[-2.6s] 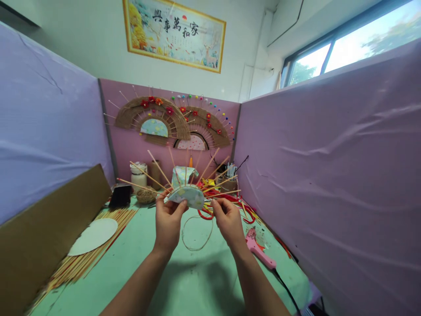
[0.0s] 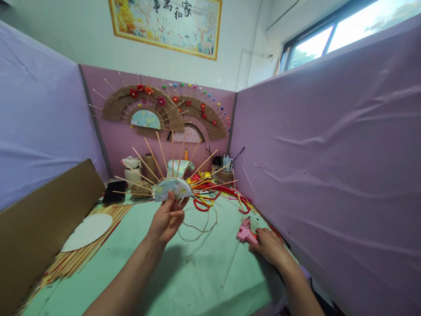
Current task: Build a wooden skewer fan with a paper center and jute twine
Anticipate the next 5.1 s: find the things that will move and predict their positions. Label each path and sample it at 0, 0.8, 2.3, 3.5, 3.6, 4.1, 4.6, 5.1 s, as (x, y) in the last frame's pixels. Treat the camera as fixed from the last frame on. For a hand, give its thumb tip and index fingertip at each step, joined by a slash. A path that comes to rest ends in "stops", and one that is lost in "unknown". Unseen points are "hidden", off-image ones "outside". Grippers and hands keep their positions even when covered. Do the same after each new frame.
wooden skewer fan with paper center: (173, 189) (176, 192) (192, 208) (191, 205) (191, 205) (190, 204) (188, 202) (187, 201)
pink hot glue gun: (247, 234) (246, 225) (249, 230) (249, 229) stops
left hand: (173, 189)/(178, 187) (175, 194)/(177, 196) (196, 211)/(190, 216) (193, 210)/(190, 214) (194, 210)/(190, 214) (191, 208)/(187, 212) (189, 206)/(185, 211) (187, 206)/(185, 208)
right hand: (253, 245)/(255, 239) (248, 231)/(234, 237) (253, 239)/(234, 246) (254, 238)/(234, 247) (253, 238)/(235, 248) (252, 237)/(235, 248) stops

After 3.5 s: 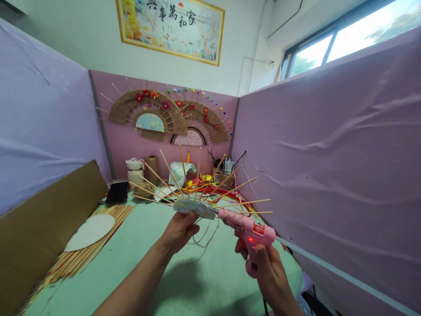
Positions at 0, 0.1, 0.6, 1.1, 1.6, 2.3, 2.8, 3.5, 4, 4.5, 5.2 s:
wooden skewer fan with paper center: (194, 207) (194, 207) (193, 206) (191, 204) (190, 203) (189, 201) (188, 199) stops
pink hot glue gun: (252, 232) (252, 232) (251, 231) (250, 230) (249, 230) (247, 230) (246, 230) (241, 226) (240, 224) (240, 225) (240, 228)
left hand: (196, 212)/(193, 216) (197, 212)/(193, 215) (194, 209)/(190, 213) (192, 208)/(188, 212) (190, 207)/(188, 210) (188, 205)/(188, 208) (186, 204)/(187, 205) (186, 201)/(193, 197) stops
right hand: (257, 240)/(237, 250) (256, 240)/(237, 250) (255, 240)/(238, 251) (254, 239)/(237, 249) (252, 239)/(237, 251) (250, 239)/(236, 251) (248, 238)/(236, 252) (244, 235)/(227, 238) (242, 231)/(226, 238) (242, 235)/(228, 240) (242, 237)/(231, 245)

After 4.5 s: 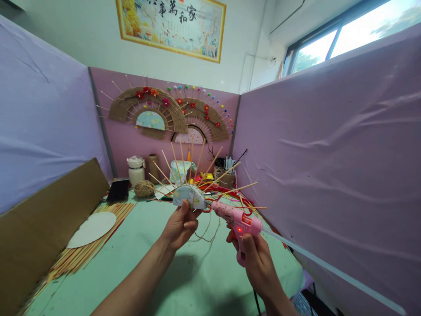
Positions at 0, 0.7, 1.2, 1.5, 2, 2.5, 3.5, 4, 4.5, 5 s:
wooden skewer fan with paper center: (189, 196) (188, 195) (188, 195) (188, 195) (179, 190) stops
pink hot glue gun: (241, 224) (241, 226) (241, 227) (241, 227) (231, 228) (227, 238) (238, 246) stops
length of jute twine: (208, 241) (208, 240) (208, 240) (208, 241) (196, 241) stops
left hand: (187, 199)/(193, 194) (187, 197)/(192, 193) (187, 197)/(192, 192) (187, 197)/(191, 193) (178, 191)/(180, 189) (182, 194)/(181, 188) (182, 190)/(181, 187) stops
right hand: (243, 233)/(229, 238) (243, 235)/(232, 243) (243, 235)/(231, 244) (243, 235)/(232, 245) (229, 232)/(228, 234) (224, 230)/(222, 221) (216, 199)/(212, 199) (209, 204)/(203, 199) (203, 208)/(198, 200) (199, 210)/(194, 204)

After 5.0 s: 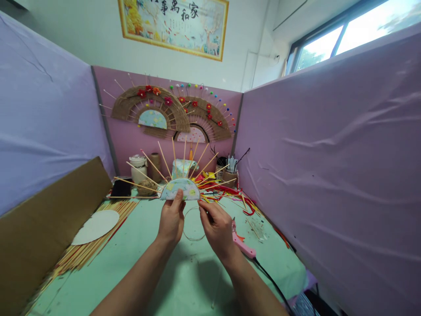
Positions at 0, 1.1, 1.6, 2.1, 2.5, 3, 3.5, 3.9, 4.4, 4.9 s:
wooden skewer fan with paper center: (180, 189) (190, 196) (191, 195) (190, 193) (190, 193) (189, 192) (188, 191) (189, 192) (191, 193) (198, 200)
left hand: (183, 188)/(181, 186) (194, 198)/(195, 193) (194, 197)/(193, 192) (190, 193)/(190, 190) (191, 193)/(192, 191) (189, 193)/(190, 192) (187, 191)/(188, 191) (189, 192)/(192, 192) (187, 193)/(193, 189) (196, 197)/(202, 196)
right hand: (202, 208)/(196, 203) (198, 216)/(210, 190) (201, 213)/(211, 188) (209, 213)/(214, 193) (211, 213)/(217, 195) (212, 215)/(217, 199) (209, 217)/(209, 205) (203, 216)/(202, 221) (209, 216)/(206, 225) (222, 213)/(221, 221)

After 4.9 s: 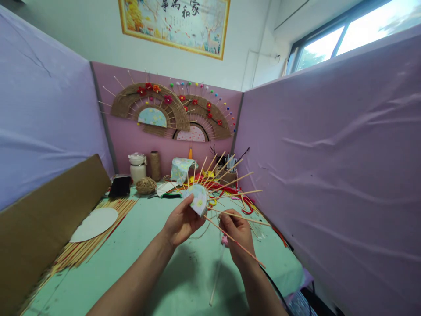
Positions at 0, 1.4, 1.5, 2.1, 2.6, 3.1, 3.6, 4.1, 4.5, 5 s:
wooden skewer fan with paper center: (197, 198) (206, 209) (206, 209) (201, 203) (198, 201) (189, 184) (181, 187) (180, 189) (184, 191) (182, 196)
length of jute twine: (201, 235) (217, 234) (217, 234) (203, 233) (206, 229) (195, 237) (189, 242) stops
left hand: (195, 196)/(201, 194) (205, 204)/(216, 208) (205, 204)/(215, 208) (198, 200)/(207, 198) (195, 197)/(205, 200) (180, 186)/(178, 190) (178, 189)/(176, 181) (178, 189)/(173, 177) (181, 190)/(157, 172) (181, 189)/(163, 173)
right hand: (221, 212)/(220, 220) (223, 209)/(220, 215) (223, 209)/(220, 215) (219, 205)/(222, 201) (210, 198)/(207, 196) (200, 173)/(199, 177) (190, 176)/(189, 177) (187, 190)/(188, 192) (192, 184)/(193, 187) (189, 185)/(188, 186)

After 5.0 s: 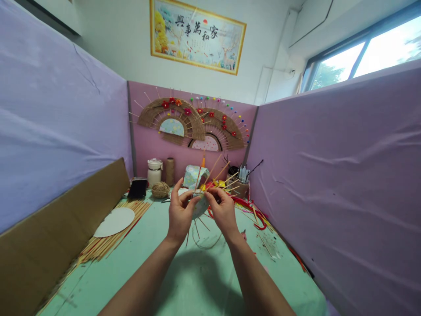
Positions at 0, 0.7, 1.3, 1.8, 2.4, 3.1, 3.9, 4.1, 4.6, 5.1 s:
wooden skewer fan with paper center: (199, 202) (202, 204) (202, 203) (204, 200) (196, 196) (195, 193) (209, 199) (211, 200) stops
pink hot glue gun: (244, 237) (244, 237) (244, 237) (244, 237) (244, 237) (248, 249) (264, 238) stops
left hand: (199, 195)/(183, 179) (202, 198)/(186, 184) (200, 197)/(186, 184) (208, 202)/(197, 186) (201, 199)/(184, 180) (198, 197)/(183, 178) (206, 208)/(202, 189) (207, 208)/(204, 191) stops
right hand: (206, 193)/(205, 193) (206, 199)/(205, 200) (209, 201)/(213, 196) (213, 199)/(215, 196) (236, 233)/(234, 225) (252, 253)/(252, 254) (261, 246)/(243, 241) (258, 245)/(240, 240) (258, 247)/(239, 244) (259, 247)/(241, 244)

